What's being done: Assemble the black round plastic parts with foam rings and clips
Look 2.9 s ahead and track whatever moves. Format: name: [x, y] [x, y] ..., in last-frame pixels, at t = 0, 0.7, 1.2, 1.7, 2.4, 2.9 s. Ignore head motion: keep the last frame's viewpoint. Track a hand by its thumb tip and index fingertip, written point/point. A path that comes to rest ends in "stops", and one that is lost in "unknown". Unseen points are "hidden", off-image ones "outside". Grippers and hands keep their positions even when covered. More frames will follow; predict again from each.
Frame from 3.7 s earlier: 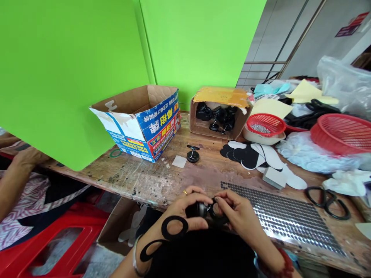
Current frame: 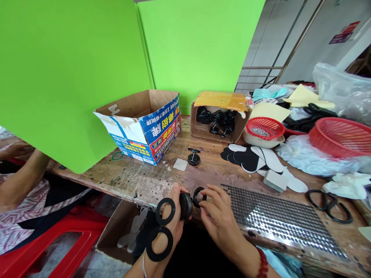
black round mount with ring arm: [187, 205] [185, 202] [188, 200] [192, 196] [181, 189] [180, 167]
right hand: [206, 206]/[198, 207] [211, 200]/[201, 184] [207, 175]/[208, 192] [196, 176]/[199, 195] [182, 177]/[181, 177] [190, 152]/[190, 150]

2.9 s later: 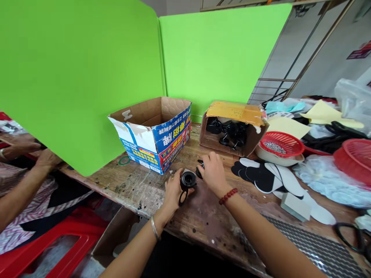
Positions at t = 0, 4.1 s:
black round mount with ring arm: [200, 171] [205, 224]
left hand: [190, 190]/[183, 170] [206, 224]/[205, 211]
right hand: [200, 165]/[199, 163] [226, 229]/[220, 236]

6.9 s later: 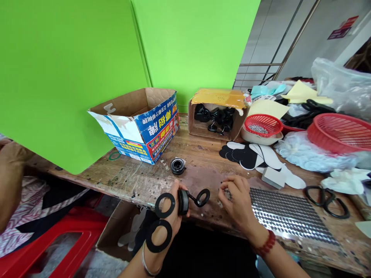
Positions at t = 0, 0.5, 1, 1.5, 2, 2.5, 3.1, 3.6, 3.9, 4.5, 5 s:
black round mount with ring arm: [178, 165] [178, 165] [178, 165] [178, 165] [178, 165] [178, 165] [178, 165] [187, 163] [193, 165] stops
black round mount with ring arm: [188, 205] [188, 203] [183, 202] [188, 223] [190, 200] [177, 168] [176, 170] [176, 166] [176, 167] [181, 168] [179, 165]
black round mount with ring arm: hidden hidden hidden hidden hidden hidden hidden hidden [224, 126] [216, 156] [202, 179]
right hand: [222, 187]/[220, 192] [206, 199]/[202, 205] [209, 197]/[202, 198] [192, 193]/[193, 213] [186, 176]/[179, 191] [177, 150]/[175, 154] [173, 148]/[172, 150] [189, 156]/[186, 150] [215, 135]/[215, 130] [228, 152]/[223, 156] [230, 183]/[228, 185]

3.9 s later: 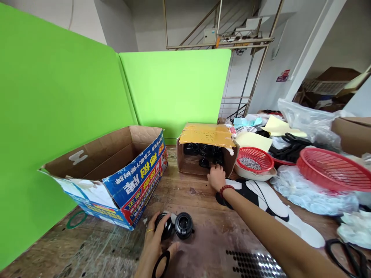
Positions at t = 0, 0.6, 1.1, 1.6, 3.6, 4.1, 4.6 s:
black round mount with ring arm: [165, 225] [171, 234] [168, 229] stops
black round mount with ring arm: [217, 164] [215, 215] [203, 273] outside outside outside outside
left hand: [168, 241]/[168, 215] [182, 238]/[178, 222] [200, 249]/[204, 253] [189, 255]/[194, 272] [192, 272]/outside [191, 267]/outside [180, 265]/outside
right hand: [209, 174]/[208, 167] [229, 209]/[223, 213] [241, 261]/[239, 264] [240, 267]/[236, 274] unknown

